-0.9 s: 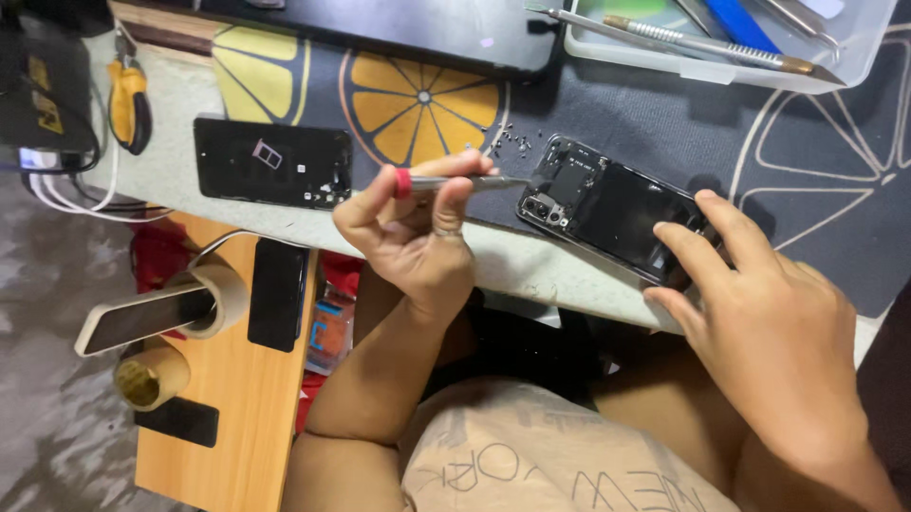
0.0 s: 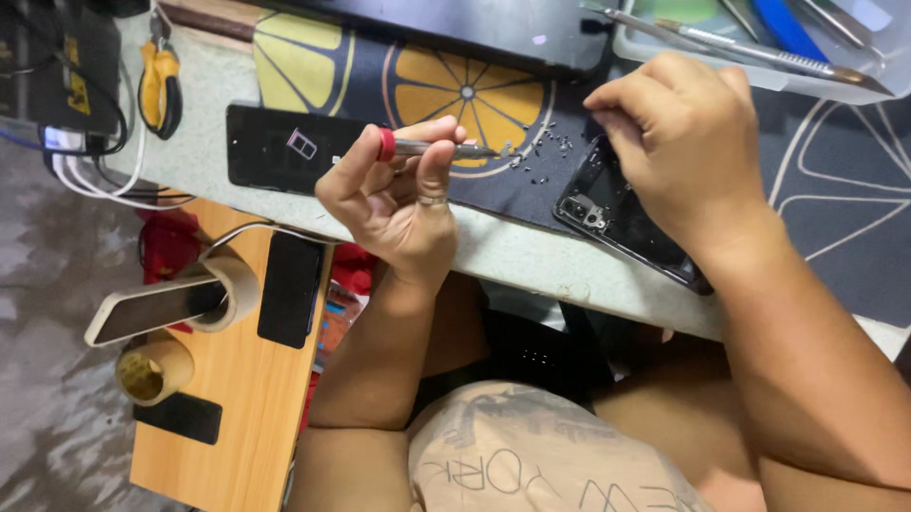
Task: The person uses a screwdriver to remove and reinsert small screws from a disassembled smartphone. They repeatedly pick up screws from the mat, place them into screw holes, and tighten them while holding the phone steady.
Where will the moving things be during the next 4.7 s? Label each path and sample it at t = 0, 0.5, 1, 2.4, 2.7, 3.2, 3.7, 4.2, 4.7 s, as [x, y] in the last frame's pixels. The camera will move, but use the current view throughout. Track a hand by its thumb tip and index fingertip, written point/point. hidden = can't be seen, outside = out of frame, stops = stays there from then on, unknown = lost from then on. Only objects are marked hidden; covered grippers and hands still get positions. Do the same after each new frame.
silver precision screwdriver with red cap: [443, 148] [449, 150] [445, 145] [625, 116] [625, 115] [616, 102] [625, 88] [627, 107] [632, 107]
tiny phone screw: hidden [524, 149] [578, 124] [660, 144] [656, 144] [658, 139] [662, 134] stops
left hand: [443, 151]/[371, 132] [447, 134]/[375, 113] [444, 149]/[371, 127] [617, 127]/[556, 77] [621, 127]/[561, 77] [616, 104]/[547, 56] [652, 104]/[572, 32] [658, 120]/[576, 64] [659, 125]/[584, 73]
right hand: [602, 120]/[601, 119] [527, 136]/[537, 136] [593, 142]/[605, 136] [690, 132]/[726, 81] [687, 133]/[725, 85] [680, 130]/[730, 88] [684, 126]/[737, 87] [686, 127]/[739, 91] [690, 132]/[735, 81]

